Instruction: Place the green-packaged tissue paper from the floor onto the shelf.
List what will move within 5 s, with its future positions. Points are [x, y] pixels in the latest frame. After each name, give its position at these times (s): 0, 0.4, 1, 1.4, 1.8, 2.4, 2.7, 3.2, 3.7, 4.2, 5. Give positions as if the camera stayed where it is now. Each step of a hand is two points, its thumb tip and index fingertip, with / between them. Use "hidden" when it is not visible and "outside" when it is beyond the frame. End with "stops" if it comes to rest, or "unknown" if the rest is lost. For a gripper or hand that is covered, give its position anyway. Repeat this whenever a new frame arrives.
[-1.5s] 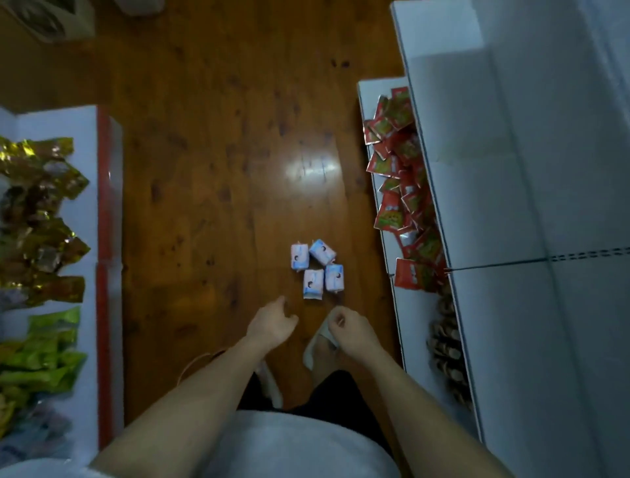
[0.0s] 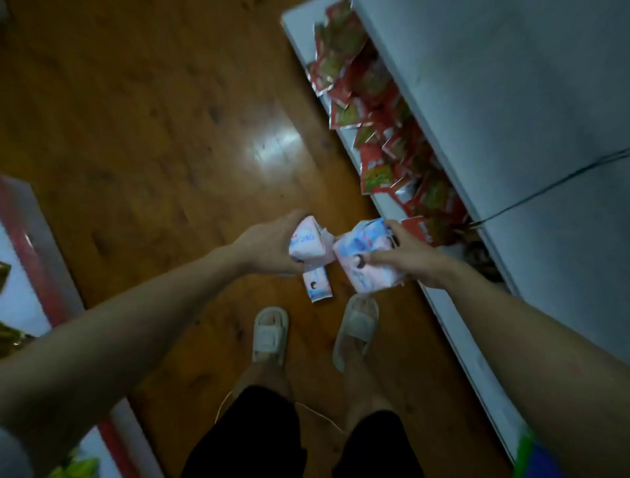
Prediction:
pink and blue tissue pack: [311, 242] [411, 316] hidden hidden hidden hidden outside outside hidden hidden hidden
pink and blue tissue pack: [368, 256] [476, 365] hidden hidden hidden hidden hidden hidden hidden hidden hidden
right hand: [363, 260]/[371, 229] [442, 454]/[470, 265] unknown

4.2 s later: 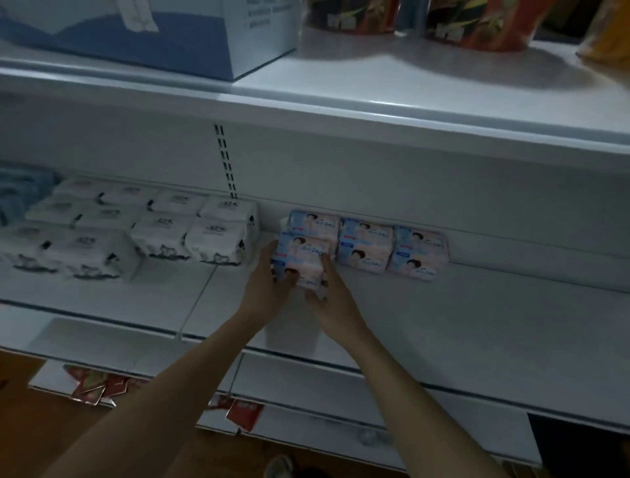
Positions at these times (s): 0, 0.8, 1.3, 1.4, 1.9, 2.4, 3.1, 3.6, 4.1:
left hand: [294, 274]/[276, 246] outside outside outside outside outside outside outside outside
right hand: [306, 290]/[322, 252] outside outside outside outside outside outside outside outside

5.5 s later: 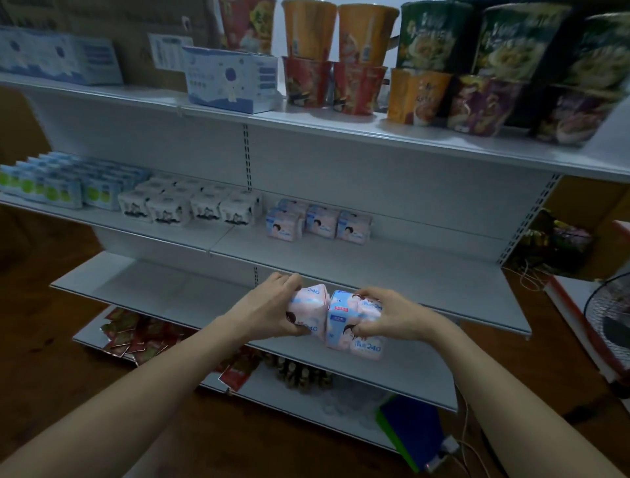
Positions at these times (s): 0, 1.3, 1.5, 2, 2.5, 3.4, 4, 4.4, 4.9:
pink and blue tissue pack: [309, 309] [321, 228] [320, 228] [323, 220] [332, 218] hidden hidden hidden hidden
pink and blue tissue pack: [354, 321] [345, 228] [343, 229] [348, 226] [361, 225] hidden hidden hidden hidden
left hand: [309, 330]/[301, 293] [319, 243]/[324, 210] [319, 244]/[324, 212] [328, 234]/[320, 208] [272, 232]/[259, 237] outside outside outside outside
right hand: [356, 332]/[352, 303] [345, 239]/[352, 225] [346, 241]/[347, 225] [358, 230]/[361, 218] [285, 237]/[297, 246] outside outside outside outside

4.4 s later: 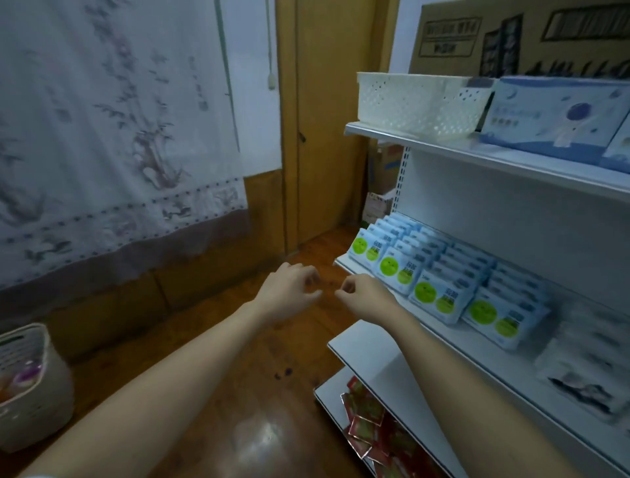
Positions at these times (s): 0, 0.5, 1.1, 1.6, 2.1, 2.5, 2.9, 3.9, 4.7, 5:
blue tissue pack with green circles: [366, 248] [366, 248] [366, 248] [367, 248] [371, 243] [375, 241] [374, 239] [368, 231] [372, 239] [372, 240]
left hand: [325, 287]/[321, 278] [364, 261]/[370, 253] [354, 249]/[360, 224] [359, 256]/[369, 218] [368, 253]/[372, 212] [370, 252]/[379, 220] [368, 251]/[379, 215] [371, 222]/[380, 201] [392, 261]/[410, 232] [395, 257]/[411, 230]
right hand: [334, 290]/[337, 296] [364, 259]/[364, 263] [373, 250]/[374, 248] [372, 255]/[389, 224] [380, 252]/[388, 226] [383, 245]/[388, 219] [372, 250]/[387, 218] [385, 226]/[390, 219] [403, 277]/[415, 246] [407, 272]/[415, 250]

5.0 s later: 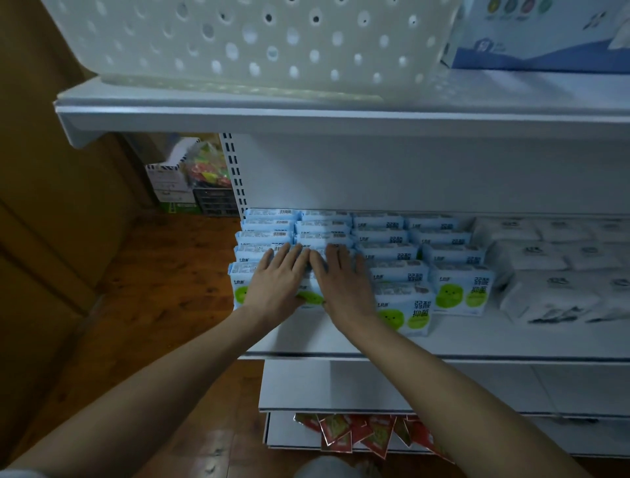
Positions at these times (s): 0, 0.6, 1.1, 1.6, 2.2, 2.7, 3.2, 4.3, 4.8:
blue tissue pack with green circles: [402, 309] [402, 309] [402, 309] [402, 309] [402, 309] [402, 309] [400, 313] [380, 288] [387, 290]
left hand: [310, 291]/[307, 240] [301, 308]/[302, 245] [304, 299]/[301, 241] [290, 305]/[289, 239] [291, 309]/[290, 240] [348, 293]/[339, 248] [397, 327]/[385, 274] [378, 321]/[375, 264] [312, 308]/[290, 242]
right hand: [335, 299]/[325, 263] [337, 297]/[318, 245] [330, 286]/[315, 244] [310, 297]/[313, 241] [310, 304]/[311, 242] [349, 251]/[352, 258] [402, 296]/[396, 265] [402, 329]/[392, 265] [378, 302]/[372, 242]

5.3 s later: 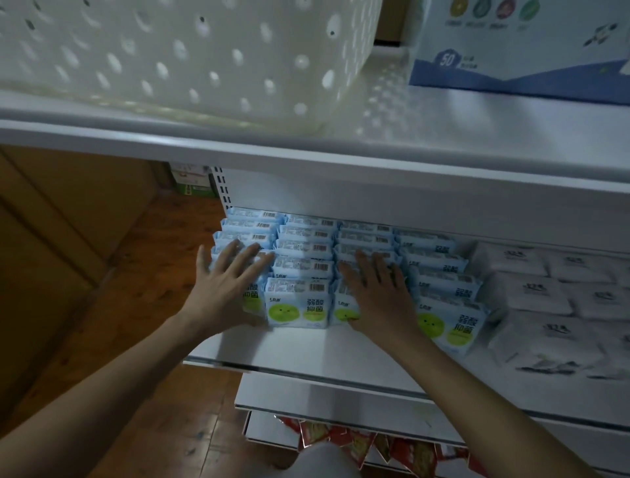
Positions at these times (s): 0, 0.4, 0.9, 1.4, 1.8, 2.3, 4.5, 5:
blue tissue pack with green circles: [448, 323] [448, 323] [448, 323] [437, 323] [419, 312] [418, 302] [437, 305] [437, 305]
left hand: [271, 325]/[268, 251] [290, 312]/[296, 248] [316, 311]/[316, 253] [393, 312]/[384, 244] [438, 320]/[436, 257] [420, 305]/[425, 250] unknown
right hand: [347, 313]/[345, 255] [346, 315]/[346, 253] [345, 314]/[345, 256] [390, 290]/[402, 238] [443, 331]/[441, 260] [440, 311]/[435, 260] [441, 222]/[433, 242] [452, 254]/[443, 264]

